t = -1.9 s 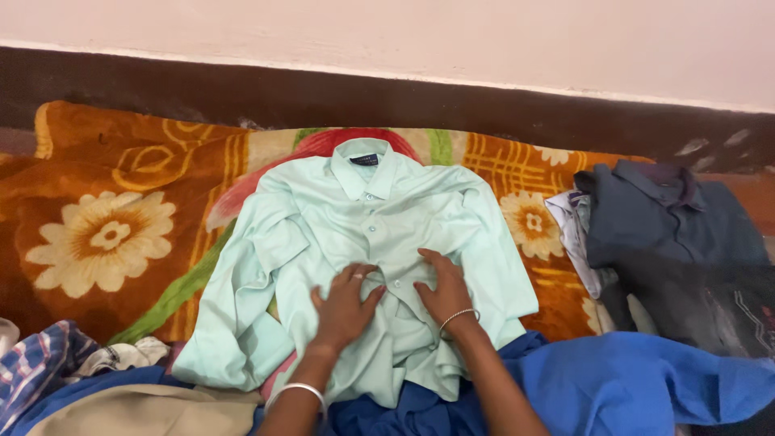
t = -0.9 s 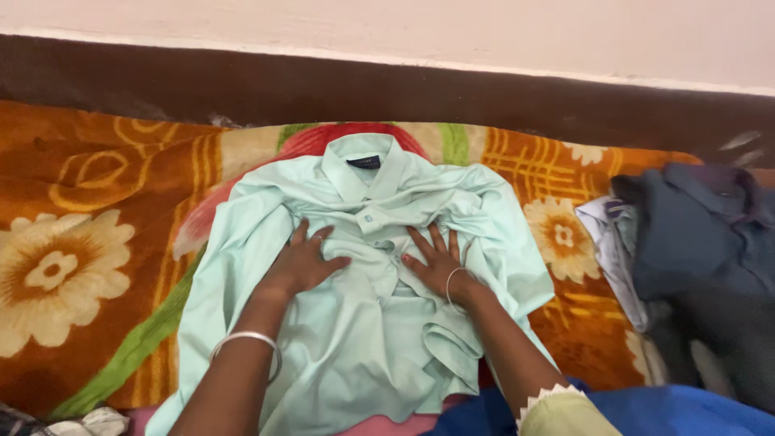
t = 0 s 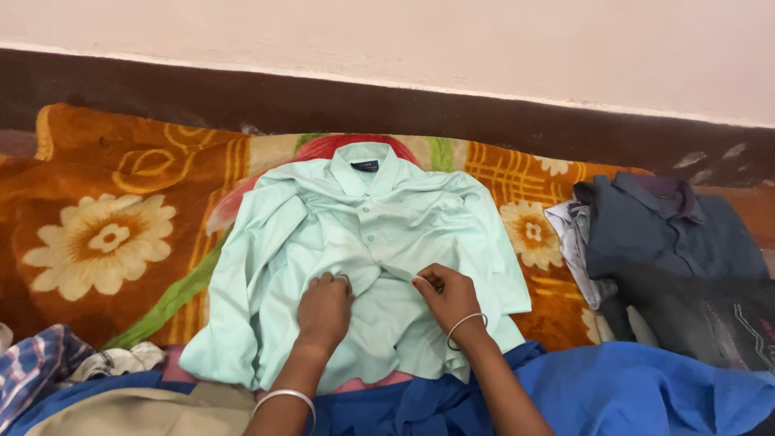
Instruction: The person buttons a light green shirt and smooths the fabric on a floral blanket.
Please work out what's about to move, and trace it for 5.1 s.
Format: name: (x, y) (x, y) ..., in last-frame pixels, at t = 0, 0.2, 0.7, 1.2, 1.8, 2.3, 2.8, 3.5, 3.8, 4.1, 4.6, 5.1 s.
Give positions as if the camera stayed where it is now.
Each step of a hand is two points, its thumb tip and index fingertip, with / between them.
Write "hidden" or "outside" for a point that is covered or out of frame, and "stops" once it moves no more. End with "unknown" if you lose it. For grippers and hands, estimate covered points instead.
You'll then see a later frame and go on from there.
left hand: (354, 291)/(346, 287) (354, 302)/(352, 300) (370, 298)/(370, 296) (396, 312)/(399, 302) (393, 296)/(396, 290) (393, 297)/(393, 290) (390, 304)/(387, 296) (389, 300)/(382, 295) (391, 300)/(384, 294) (373, 290)/(371, 284) (287, 240)/(276, 237) (384, 286)/(369, 260)
right hand: (416, 284)/(419, 281) (417, 281)/(416, 282) (405, 299)/(405, 296) (405, 294)/(403, 292) (403, 291)/(405, 287) (409, 288)/(403, 292) (399, 304)/(398, 297) (396, 300)/(397, 297) (403, 298)/(399, 296) (425, 280)/(421, 270) (454, 241)/(468, 227) (395, 285)/(403, 276)

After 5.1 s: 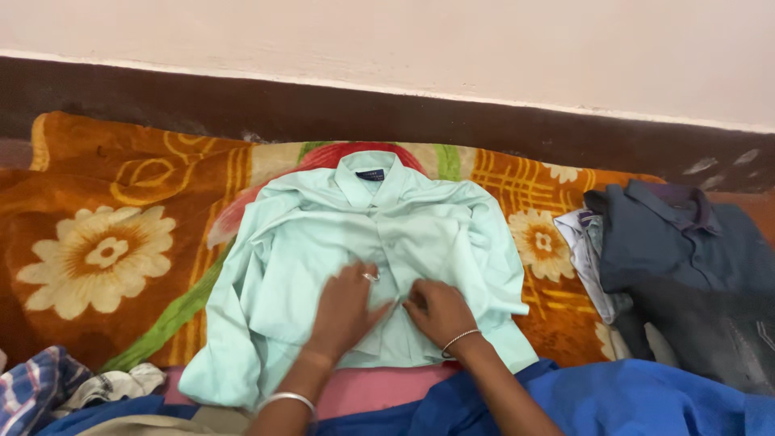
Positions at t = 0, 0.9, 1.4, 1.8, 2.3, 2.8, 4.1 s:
left hand: (391, 305)/(375, 278) (387, 312)/(386, 299) (389, 304)/(387, 304) (385, 306)/(390, 294) (386, 306)/(388, 294) (383, 312)/(385, 295) (384, 306)/(378, 291)
right hand: (403, 303)/(411, 294) (393, 314)/(416, 311) (407, 301)/(404, 294) (405, 300)/(398, 296) (399, 307)/(391, 299) (394, 307)/(390, 306) (395, 303)/(396, 299)

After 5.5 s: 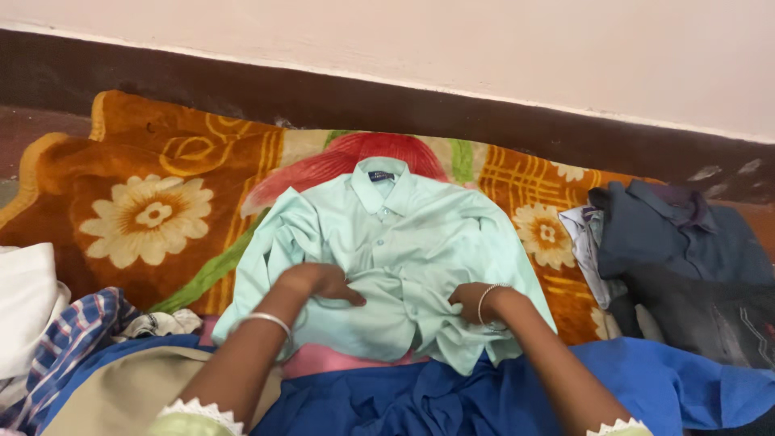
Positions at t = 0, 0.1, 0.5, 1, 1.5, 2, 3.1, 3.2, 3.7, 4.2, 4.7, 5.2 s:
light green button-up shirt: (385, 266) (386, 272) (386, 278) (378, 294) (384, 297) (386, 294) (499, 219) (491, 230) (507, 281) (588, 207) (468, 291) (398, 314)
left hand: (366, 300)/(346, 282) (357, 301)/(324, 294) (342, 261)/(342, 217) (321, 313)/(334, 260) (326, 235)/(304, 220) (306, 207)/(293, 209) unknown
right hand: (469, 317)/(449, 304) (455, 328)/(453, 306) (441, 274)/(438, 231) (459, 292)/(441, 268) (458, 249)/(476, 214) (494, 215)/(500, 219) outside outside (660, 87)/outside outside (631, 172)/(623, 163) (470, 292)/(489, 269)

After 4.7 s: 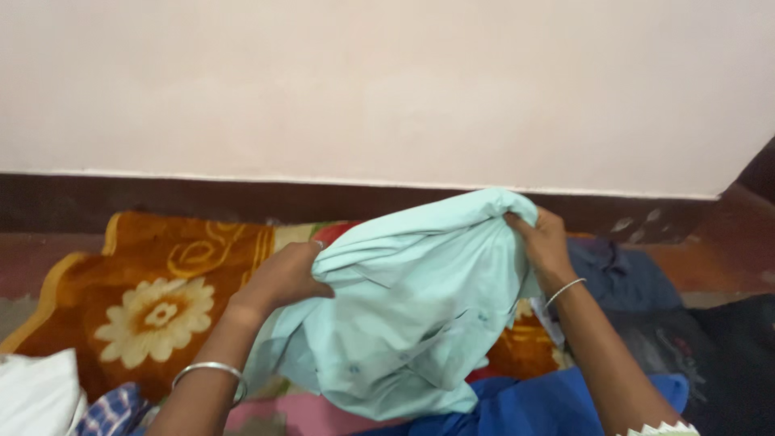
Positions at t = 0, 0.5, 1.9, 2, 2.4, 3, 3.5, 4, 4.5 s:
light green button-up shirt: (406, 309) (372, 348) (365, 267) (364, 268) (360, 277) (356, 280) (335, 290) (339, 291) (355, 289)
left hand: (334, 291)/(325, 259) (284, 357)/(285, 323) (276, 331)/(275, 321) (286, 332)/(280, 312) (280, 308)/(275, 308) (250, 293)/(241, 301) (195, 298)/(176, 290) (339, 321)/(319, 288) (338, 305)/(324, 280)
right hand: (504, 217)/(501, 211) (433, 325)/(449, 305) (494, 275)/(489, 265) (500, 273)/(494, 265) (485, 299)/(475, 290) (444, 316)/(441, 296) (375, 312)/(384, 287) (413, 282)/(410, 278) (507, 255)/(514, 250)

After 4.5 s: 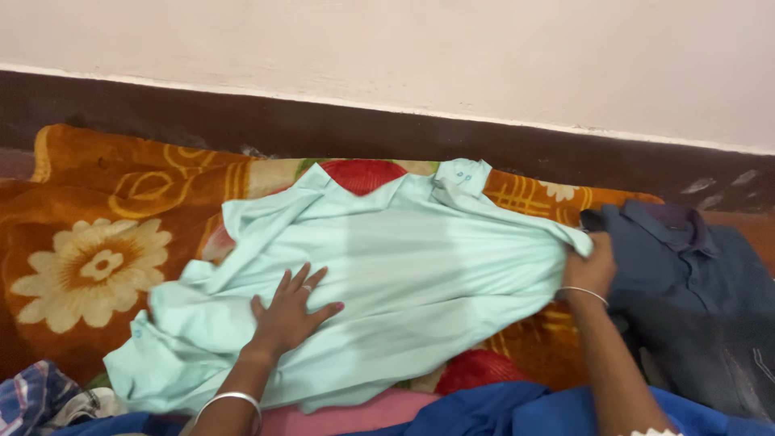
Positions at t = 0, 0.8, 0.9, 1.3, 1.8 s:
light green button-up shirt: (363, 285) (358, 290) (354, 292) (364, 288) (372, 271)
left hand: (340, 310)/(322, 270) (248, 288)/(218, 263) (258, 273)/(228, 243) (335, 253)/(348, 232) (249, 186)/(211, 180)
right hand: (570, 248)/(580, 241) (398, 307)/(403, 297) (380, 283)/(387, 266) (350, 264)/(362, 240) (355, 266)/(365, 243)

